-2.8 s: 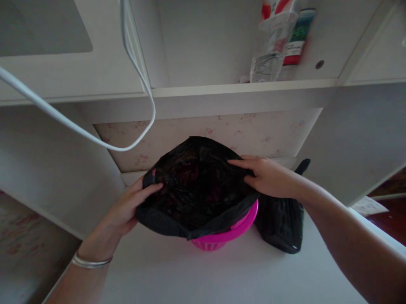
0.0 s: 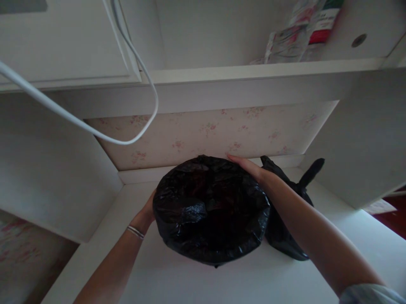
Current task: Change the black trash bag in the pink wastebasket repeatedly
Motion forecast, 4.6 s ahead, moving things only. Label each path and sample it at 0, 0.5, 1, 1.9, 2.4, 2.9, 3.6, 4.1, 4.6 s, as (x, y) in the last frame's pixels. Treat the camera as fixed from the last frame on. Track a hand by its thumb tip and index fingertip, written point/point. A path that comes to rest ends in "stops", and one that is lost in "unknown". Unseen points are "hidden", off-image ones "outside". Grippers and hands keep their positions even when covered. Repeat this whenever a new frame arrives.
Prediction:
open black trash bag: (211, 209) (206, 214) (214, 219) (213, 221) (208, 227) (207, 231) (204, 226) (208, 225) (208, 224)
right hand: (225, 156)/(217, 173) (233, 213)/(223, 198) (230, 271)/(243, 263) (227, 289)/(230, 265) outside/(229, 276) (239, 295)/(242, 271) (235, 268)/(238, 267) (233, 269)/(235, 256) (226, 291)/(235, 264)

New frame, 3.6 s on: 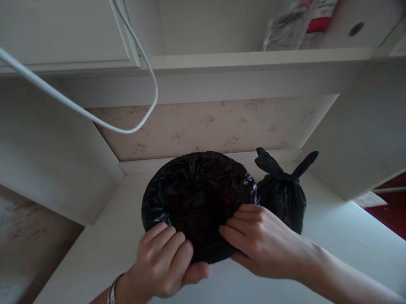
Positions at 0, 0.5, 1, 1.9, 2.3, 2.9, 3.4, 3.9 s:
open black trash bag: (200, 207) (203, 205) (203, 205) (201, 213) (211, 201) (214, 196) (208, 205) (209, 197)
left hand: (207, 266)/(189, 252) (164, 219)/(172, 224) (184, 236)/(177, 241) (170, 248)/(169, 226) (222, 278)/(207, 252) (203, 250)/(203, 235) (169, 224)/(166, 239) (193, 259)/(200, 243)
right hand: (227, 243)/(229, 242) (224, 242)/(227, 233) (217, 257)/(226, 238) (225, 255)/(234, 243) (211, 269)/(219, 262) (217, 248)/(214, 246) (211, 274)/(221, 257) (210, 256)/(209, 260)

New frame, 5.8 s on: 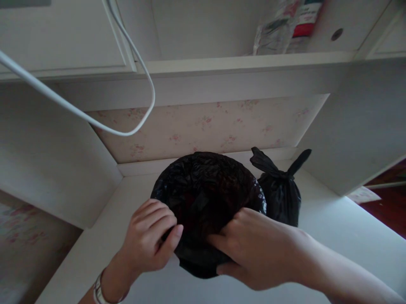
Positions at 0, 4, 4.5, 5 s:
open black trash bag: (208, 209) (204, 218) (193, 206) (200, 208)
right hand: (220, 273)/(219, 249) (269, 216)/(271, 204) (272, 203)/(264, 188) (250, 183)/(246, 186)

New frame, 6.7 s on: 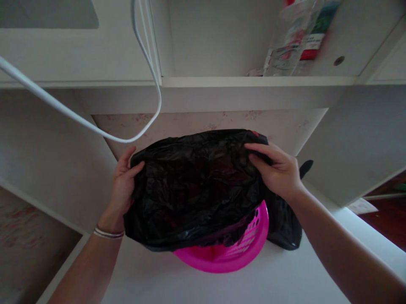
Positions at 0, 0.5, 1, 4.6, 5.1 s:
open black trash bag: (198, 190) (197, 208) (188, 212) (135, 243) (129, 238)
left hand: (148, 162)/(138, 149) (143, 174)/(147, 159) (119, 176)/(126, 167) (122, 206)/(115, 208) unknown
right hand: (250, 156)/(244, 147) (262, 234)/(241, 188) (266, 252)/(252, 226) outside/(187, 301) (282, 241)/(276, 249)

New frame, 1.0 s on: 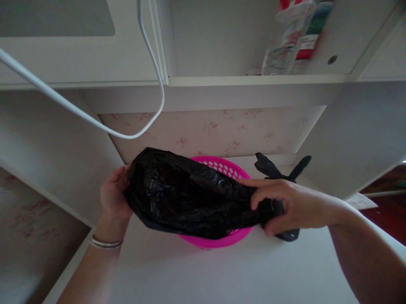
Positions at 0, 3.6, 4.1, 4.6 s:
open black trash bag: (193, 196) (141, 234) (136, 228) (130, 222)
left hand: (126, 170)/(133, 162) (128, 200)/(121, 202) unknown
right hand: (263, 234)/(250, 213) (195, 289)/(191, 287) (279, 229)/(274, 238) (271, 182)/(277, 177)

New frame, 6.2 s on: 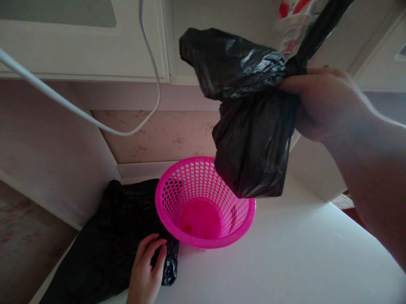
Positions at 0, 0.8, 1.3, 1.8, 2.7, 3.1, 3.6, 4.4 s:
filled black trash bag with handles: (254, 135) (205, 204) (203, 210) (205, 214) (205, 210) (206, 214) (205, 209) (212, 204)
left hand: (163, 247)/(165, 242) (160, 249)/(163, 245) (139, 208)/(145, 203) (201, 200)/(208, 194) (186, 191)/(188, 197) (195, 203)/(197, 198) (184, 205)/(185, 196) (177, 184)/(180, 165)
right hand: (283, 78)/(268, 81) (211, 182)/(209, 178) (207, 205)/(208, 198) (211, 207)/(210, 199) (217, 192)/(212, 188) (206, 194)/(202, 198) (220, 193)/(212, 178) (242, 178)/(237, 168)

